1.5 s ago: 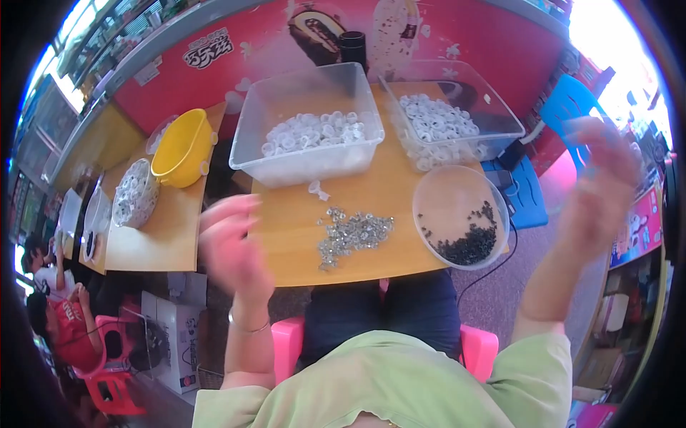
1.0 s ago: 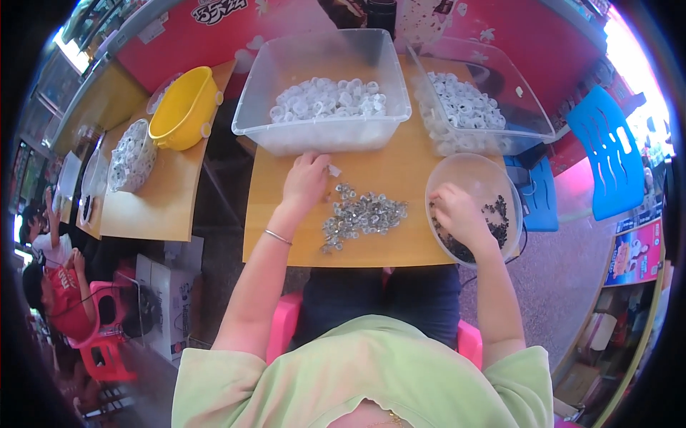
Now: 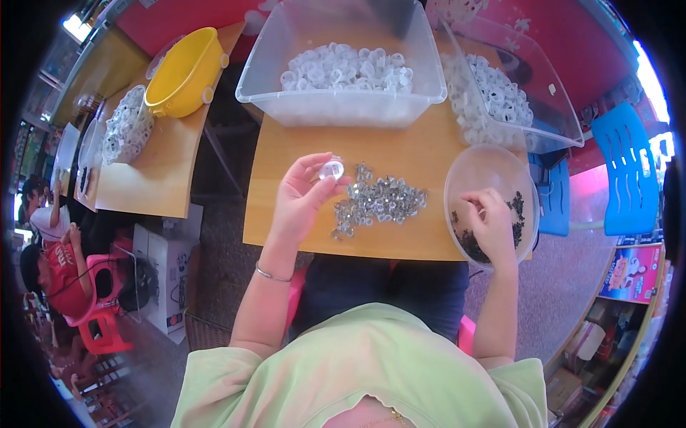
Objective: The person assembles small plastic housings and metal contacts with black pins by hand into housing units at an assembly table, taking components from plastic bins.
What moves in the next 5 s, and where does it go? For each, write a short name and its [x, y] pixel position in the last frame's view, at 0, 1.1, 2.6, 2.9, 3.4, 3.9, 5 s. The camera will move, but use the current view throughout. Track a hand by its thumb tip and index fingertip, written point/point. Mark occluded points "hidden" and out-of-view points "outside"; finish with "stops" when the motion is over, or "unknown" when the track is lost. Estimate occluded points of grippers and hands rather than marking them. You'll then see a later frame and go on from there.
white round plastic housing: [331, 170] [345, 198] [380, 199] [381, 200] [382, 205] [378, 212] [389, 209]
small silver metal contact: hidden [385, 176] hidden hidden [386, 214] [384, 219] [396, 211]
left hand: [335, 175]/[335, 154] [329, 201]/[341, 175] [373, 205]/[370, 194] [379, 204]/[374, 198] [383, 209]/[375, 198] [383, 216]/[370, 206] [383, 219]/[385, 199]
right hand: [475, 204]/[472, 197] [390, 175]/[390, 168] [390, 214]/[393, 201] [396, 207]/[399, 203] [396, 208]/[399, 208] [392, 214]/[395, 214] [403, 208]/[403, 208]

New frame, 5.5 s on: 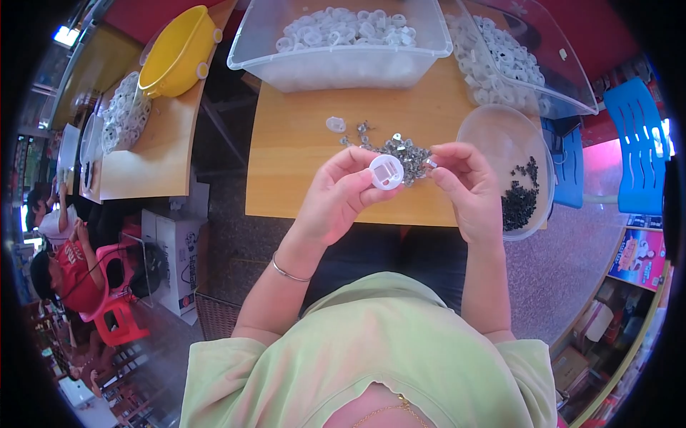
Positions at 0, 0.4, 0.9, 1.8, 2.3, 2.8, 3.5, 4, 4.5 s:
white round plastic housing: [386, 172] [393, 177] [400, 180] [396, 178] [401, 183] [406, 186] [407, 187] [404, 181] [405, 179]
small silver metal contact: [430, 163] [426, 175] [401, 191] [402, 187] [401, 190] [406, 190] [406, 185] stops
left hand: [370, 167]/[382, 158] [375, 168]/[387, 160] [385, 177]/[396, 163] [394, 194]/[391, 158] [400, 203]/[396, 168] [404, 207]/[401, 177] [405, 201]/[406, 182] [400, 199]/[397, 168] [398, 187]/[396, 173]
right hand: [436, 168]/[437, 151] [434, 183]/[436, 167] [415, 191]/[420, 183] [414, 190]/[422, 182] [411, 193]/[416, 185] [413, 195]/[421, 187] [412, 195]/[416, 188] [417, 188]/[421, 167] [419, 187]/[420, 173]

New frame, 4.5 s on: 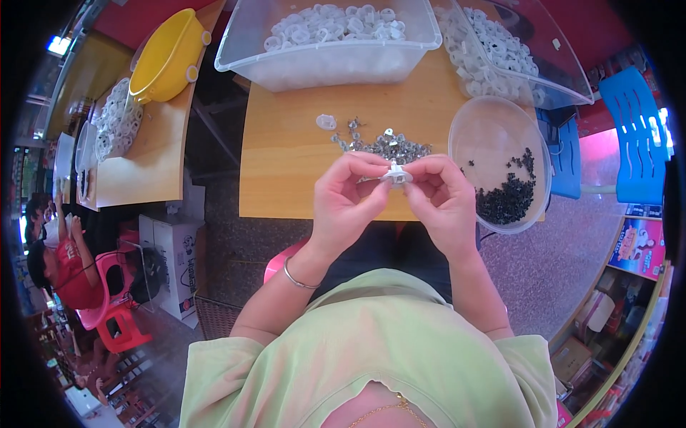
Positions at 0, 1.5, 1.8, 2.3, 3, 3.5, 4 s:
left hand: [389, 184]/[387, 170] [401, 184]/[387, 189] [400, 185]/[386, 190] [397, 178]/[383, 183] [400, 181]/[386, 186] [397, 180]/[383, 183] [399, 182]/[383, 179]

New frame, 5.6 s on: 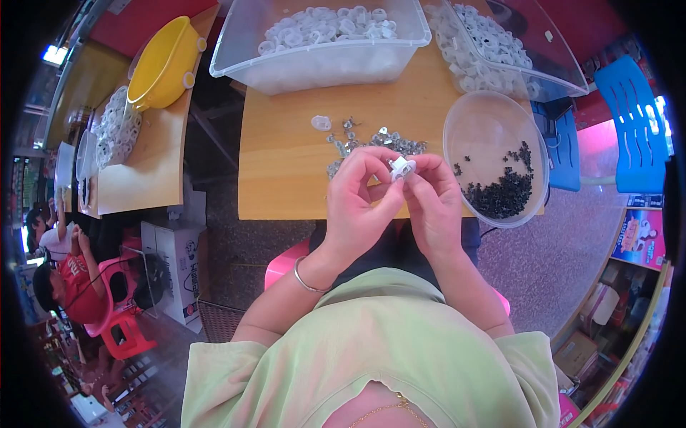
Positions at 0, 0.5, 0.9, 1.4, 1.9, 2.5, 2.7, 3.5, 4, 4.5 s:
white round plastic housing: [402, 168] [404, 169] [382, 154] [373, 150] [392, 174] [396, 178] [398, 177] [410, 193] [410, 196] [413, 198]
small silver metal contact: hidden hidden [383, 154] [374, 153] [392, 175] [396, 179] [398, 178] [409, 194] hidden hidden
small black pin: hidden hidden hidden hidden hidden hidden hidden [438, 183] [416, 190] [414, 190]
right hand: [415, 173]/[415, 159] [416, 173]/[419, 160] [437, 168]/[437, 147] [512, 145]/[506, 137] [473, 155]/[474, 151] [474, 162]/[474, 157] [476, 162]/[476, 158] [448, 183]/[447, 174] [429, 190]/[433, 182] [427, 189]/[434, 183]

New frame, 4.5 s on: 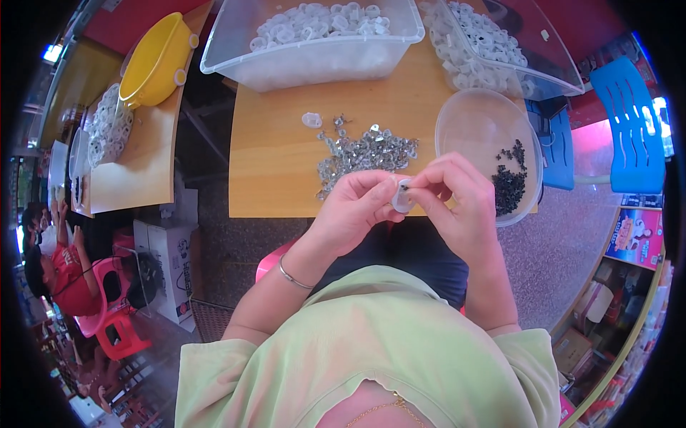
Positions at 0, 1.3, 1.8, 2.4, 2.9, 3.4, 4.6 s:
white round plastic housing: [403, 197] [406, 178] [404, 177] [400, 187] [404, 176] [474, 87] hidden
white round plastic housing: [311, 120] [311, 120] [311, 120] [311, 120] [311, 120] [311, 120] [342, 152]
left hand: [390, 176]/[412, 180] [400, 184]/[401, 169] [397, 188]/[398, 178] [391, 192]/[391, 187] [392, 186]/[395, 176] [359, 146]/[358, 126] [342, 147]/[339, 143]
right hand: [418, 188]/[424, 182] [416, 180]/[418, 165] [407, 183]/[417, 170] [404, 195]/[416, 184] [408, 181]/[419, 173] [486, 91]/[493, 86] [416, 142]/[409, 133]

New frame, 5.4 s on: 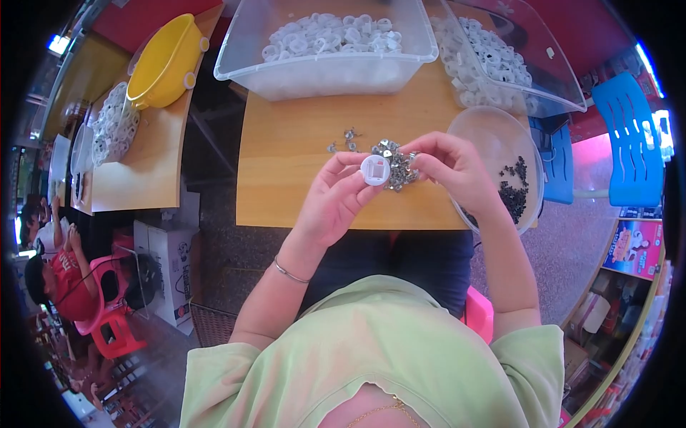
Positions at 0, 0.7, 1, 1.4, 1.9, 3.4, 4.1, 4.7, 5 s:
white round plastic housing: [375, 170] [396, 187] [402, 191] [405, 193] [409, 190] [407, 179] stops
small silver metal contact: [412, 157] [424, 184] [408, 197] [406, 197] [408, 193] [408, 181] stops
left hand: [361, 168]/[368, 155] [388, 195]/[384, 172] [394, 198]/[391, 176] [398, 201]/[394, 182] [402, 205]/[400, 185] [401, 192]/[397, 180] [403, 189]/[399, 183] [403, 184]/[398, 175] [403, 183]/[399, 177]
right hand: [417, 165]/[411, 152] [434, 192]/[434, 180] [424, 197]/[424, 190] [419, 201]/[422, 192] [413, 197]/[421, 189] [415, 187]/[418, 171] [415, 182]/[421, 171] stops

